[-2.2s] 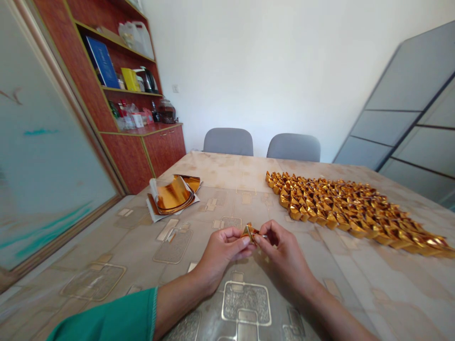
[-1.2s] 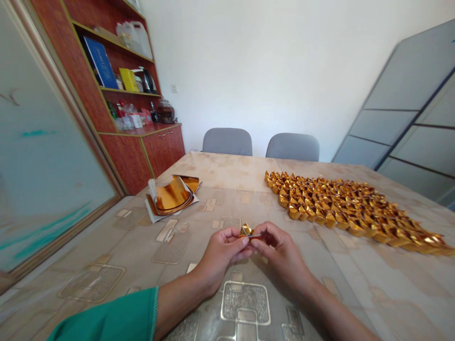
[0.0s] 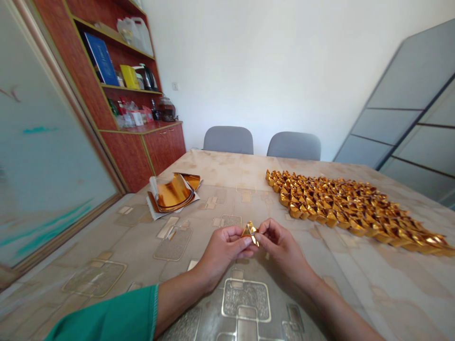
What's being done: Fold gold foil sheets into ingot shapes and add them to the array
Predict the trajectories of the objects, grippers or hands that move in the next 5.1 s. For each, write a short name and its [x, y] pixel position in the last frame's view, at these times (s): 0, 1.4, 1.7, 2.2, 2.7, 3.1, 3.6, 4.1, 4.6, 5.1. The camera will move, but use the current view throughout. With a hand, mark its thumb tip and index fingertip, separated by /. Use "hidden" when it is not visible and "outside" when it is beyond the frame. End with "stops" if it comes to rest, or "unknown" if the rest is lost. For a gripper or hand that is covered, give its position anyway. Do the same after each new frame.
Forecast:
folded gold foil ingot: [250, 233] [248, 236] [249, 234] [255, 228] [253, 227] [251, 230] [259, 245] [263, 253] [262, 257] [261, 251]
left hand: [257, 238]/[254, 238] [254, 238]/[247, 240] [251, 234]/[243, 231] [247, 227]/[242, 229] [250, 231]/[246, 232] [251, 231]/[245, 233] [257, 245]/[248, 245] [259, 254]/[249, 251] [259, 256]/[254, 253] [256, 249]/[251, 251]
right hand: [255, 233]/[260, 239] [255, 234]/[258, 246] [256, 233]/[259, 245] [256, 231]/[262, 242] [254, 232]/[260, 241] [252, 235]/[257, 244] [261, 235]/[256, 249] [257, 246]/[260, 261] [265, 245]/[266, 259] [268, 243]/[266, 249]

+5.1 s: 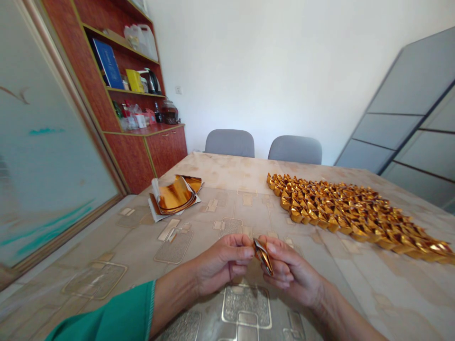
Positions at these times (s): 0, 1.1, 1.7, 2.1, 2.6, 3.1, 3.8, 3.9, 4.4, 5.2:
folded gold foil ingot: [262, 256] [260, 252] [256, 254] [253, 252] [252, 254] [251, 248] [256, 245] [255, 247] [252, 249] [250, 249]
left hand: [258, 253]/[252, 255] [256, 253]/[258, 242] [251, 253]/[254, 239] [257, 250]/[251, 237] [259, 259]/[254, 242] [255, 248]/[252, 234] [257, 248]/[254, 238] [256, 246]/[256, 236] [254, 248]/[253, 239] [253, 244]/[254, 242]
right hand: [269, 247]/[267, 253] [265, 243]/[265, 253] [264, 243]/[267, 253] [261, 240]/[264, 258] [257, 242]/[259, 258] [261, 239]/[261, 249] [267, 235]/[260, 248] [263, 242]/[257, 244] [263, 243]/[255, 250] [258, 243]/[254, 250]

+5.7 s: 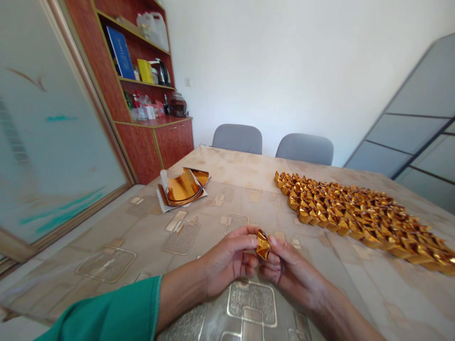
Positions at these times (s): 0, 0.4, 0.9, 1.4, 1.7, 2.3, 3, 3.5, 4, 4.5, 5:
folded gold foil ingot: [262, 245] [259, 246] [263, 247] [266, 241] [267, 244] [257, 250] [259, 232] [264, 236] [262, 236] [260, 239] [274, 231]
left hand: [262, 244]/[261, 237] [260, 243]/[260, 238] [261, 244]/[260, 237] [261, 243]/[261, 234] [262, 245]/[262, 234] [261, 249]/[256, 243] [258, 236]/[249, 224] [265, 244]/[259, 230] [264, 244]/[256, 231] [262, 240]/[253, 233] [252, 228]/[251, 224]
right hand: [270, 240]/[263, 247] [267, 239]/[262, 247] [269, 239]/[263, 246] [272, 236]/[267, 244] [273, 238]/[268, 246] [265, 241]/[263, 252] [272, 242]/[267, 230] [267, 244]/[264, 238] [263, 247]/[260, 245] [262, 249]/[256, 248] [275, 238]/[270, 230]

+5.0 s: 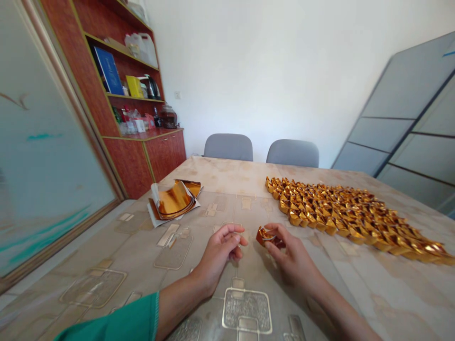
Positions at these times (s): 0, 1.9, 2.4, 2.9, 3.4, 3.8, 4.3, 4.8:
gold foil sheet with white back: [173, 199] [173, 199] [171, 196] [170, 196] [174, 188] [238, 233] [249, 226] [253, 255]
left hand: [243, 235]/[243, 231] [207, 210]/[216, 206] [185, 209]/[184, 210] [181, 204]/[183, 208] [172, 188]/[174, 183] [248, 252]/[248, 250] [239, 239]/[239, 229] [237, 256]/[246, 256]
right hand: [267, 243]/[261, 235] [339, 234]/[343, 229] [255, 246]/[247, 236] [255, 248]/[246, 240] [250, 244]/[245, 243] [267, 222]/[252, 229] [269, 235]/[257, 231] [279, 272]/[259, 266]

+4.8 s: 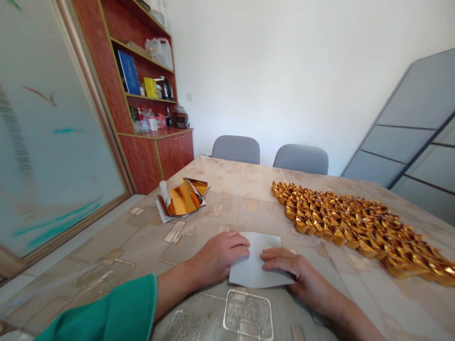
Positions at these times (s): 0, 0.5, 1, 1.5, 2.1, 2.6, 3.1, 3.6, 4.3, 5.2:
gold foil sheet with white back: [257, 259] [253, 262] [252, 253] [252, 252] [252, 250] stops
left hand: [241, 258]/[250, 260] [232, 270]/[241, 273] [233, 257]/[237, 245] [235, 252]/[240, 238] [234, 254]/[238, 242] [243, 257]/[251, 242] [251, 315]/[265, 267] [247, 317]/[264, 263] [251, 314]/[265, 264] [226, 281]/[238, 258]
right hand: [282, 279]/[262, 271] [279, 279]/[270, 281] [268, 253]/[275, 266] [270, 251]/[273, 263] [270, 249]/[276, 260] [270, 250]/[274, 260] [271, 250]/[274, 258] [272, 247]/[272, 256] [273, 246]/[273, 249] [271, 267]/[263, 267]

